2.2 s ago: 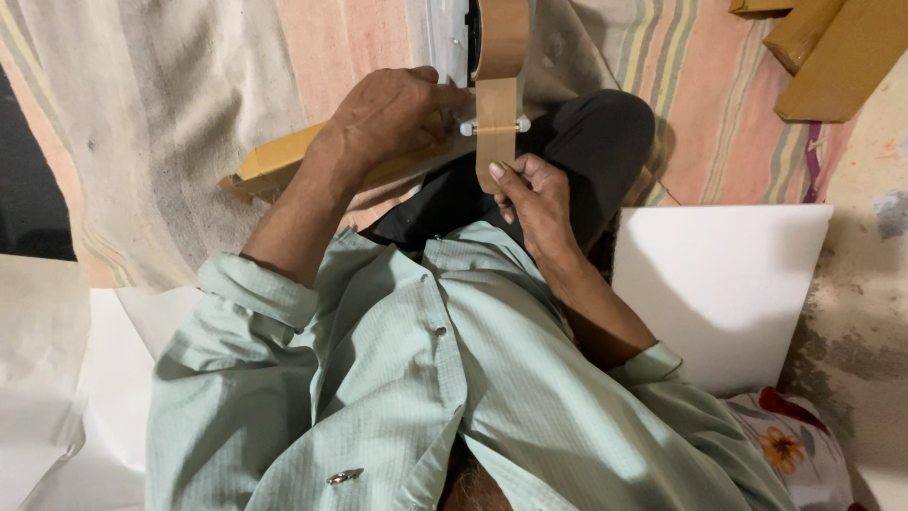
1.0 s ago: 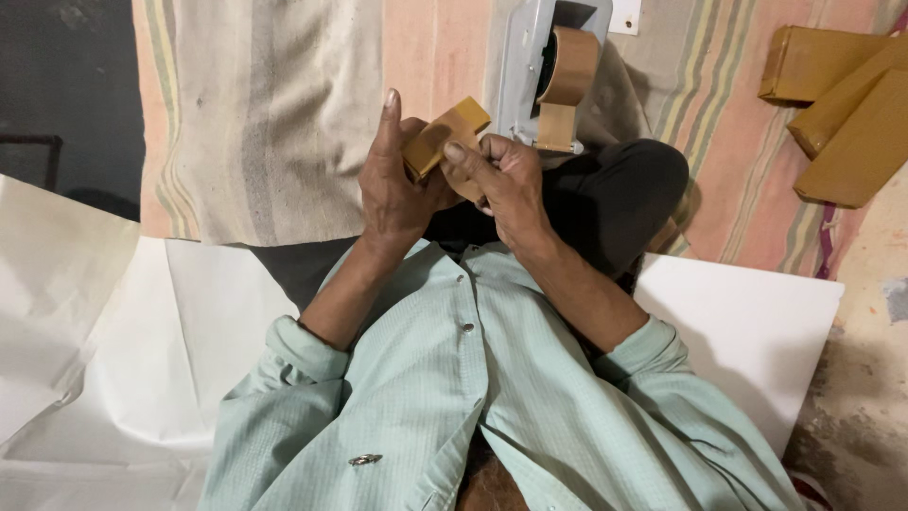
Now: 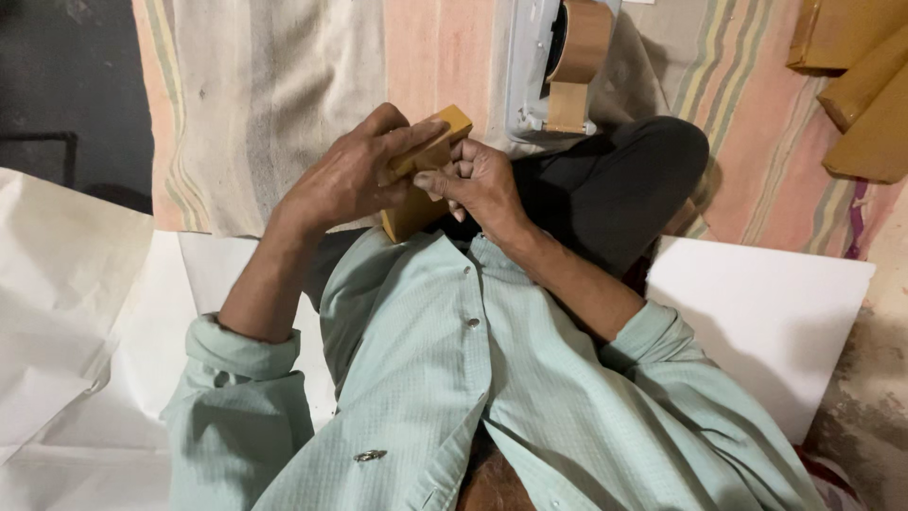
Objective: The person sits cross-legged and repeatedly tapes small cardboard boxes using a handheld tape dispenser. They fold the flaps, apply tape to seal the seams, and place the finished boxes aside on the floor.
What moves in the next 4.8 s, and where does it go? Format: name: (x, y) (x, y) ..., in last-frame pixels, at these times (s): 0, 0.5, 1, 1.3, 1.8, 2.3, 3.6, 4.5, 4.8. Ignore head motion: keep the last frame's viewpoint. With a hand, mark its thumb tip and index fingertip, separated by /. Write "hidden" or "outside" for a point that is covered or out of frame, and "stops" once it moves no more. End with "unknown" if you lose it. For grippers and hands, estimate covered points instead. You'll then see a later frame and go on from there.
yellow-brown cardboard box: (423, 177) (422, 180) (410, 183) (399, 141) (385, 114) (373, 116) (392, 122) (385, 127) (385, 127)
left hand: (403, 198)/(439, 123) (388, 189)/(434, 123) (421, 165)/(414, 117) (392, 98)/(365, 75) (331, 97)/(322, 121) (277, 82)/(309, 98) (453, 164)/(449, 64) (457, 176)/(456, 92) (440, 175)/(452, 93)
right hand: (420, 180)/(432, 167) (441, 162)/(452, 138) (412, 192)/(423, 140) (420, 163)/(439, 118) (433, 106)/(478, 65) (427, 138)/(434, 98) (465, 109)/(480, 56) (491, 92)/(471, 52) (480, 88)/(460, 58)

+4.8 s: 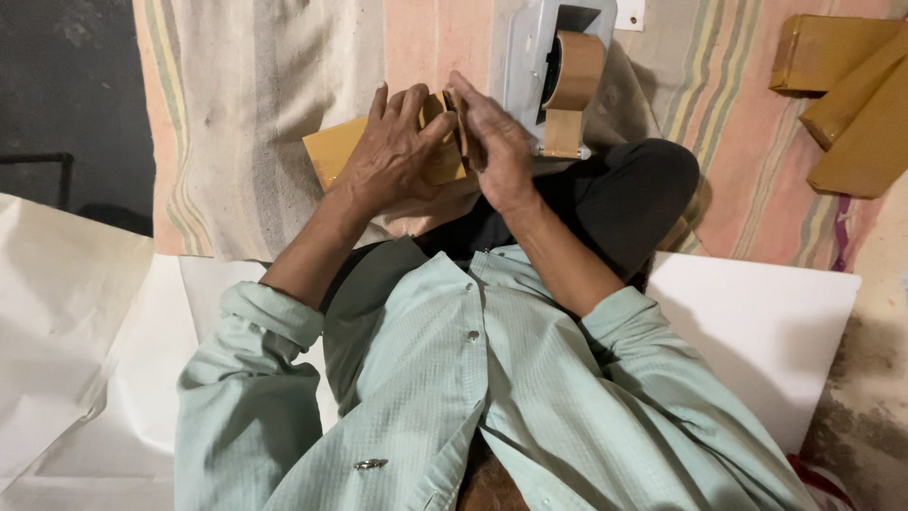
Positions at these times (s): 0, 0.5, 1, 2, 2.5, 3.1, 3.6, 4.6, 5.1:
yellow-brown cardboard box: (386, 148) (384, 150) (384, 150) (381, 134) (404, 105) (404, 107) (406, 105) stops
left hand: (439, 193)/(451, 115) (443, 193)/(446, 117) (440, 192)/(450, 120) (401, 197)/(355, 103) (400, 162)/(349, 73) (370, 167)/(338, 117) (415, 167)/(356, 58) (402, 157)/(395, 50) (398, 150)/(396, 48)
right hand: (478, 110)/(459, 81) (455, 121)/(465, 76) (459, 125)/(456, 73) (419, 121)/(428, 68) (407, 162)/(456, 62) (427, 161)/(441, 104) (418, 166)/(441, 98) (426, 147)/(422, 45) (430, 147)/(422, 57)

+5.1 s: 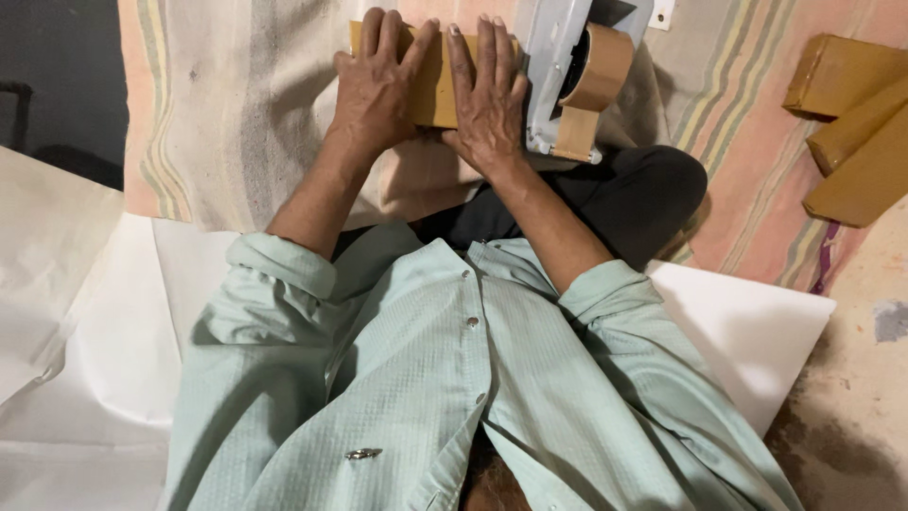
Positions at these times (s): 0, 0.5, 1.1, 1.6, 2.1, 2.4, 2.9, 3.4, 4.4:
yellow-brown cardboard box: (433, 77) (438, 76) (433, 97) (413, 76) (419, 76) (417, 71) (421, 71) (416, 79) (422, 74)
left hand: (416, 130)/(432, 21) (410, 120)/(418, 41) (387, 96)/(365, 41) (342, 72)/(321, 34) (380, 66)/(329, 22) (360, 36)/(350, 57) (410, 62)/(334, 5) (437, 139)/(375, 65) (421, 133)/(368, 14)
right hand: (448, 131)/(458, 34) (430, 133)/(482, 47) (448, 114)/(483, 50) (448, 65)/(473, 19) (450, 66)/(472, 19) (450, 64)/(473, 20) (447, 62)/(471, 17) (445, 65)/(466, 21) (417, 122)/(473, 29)

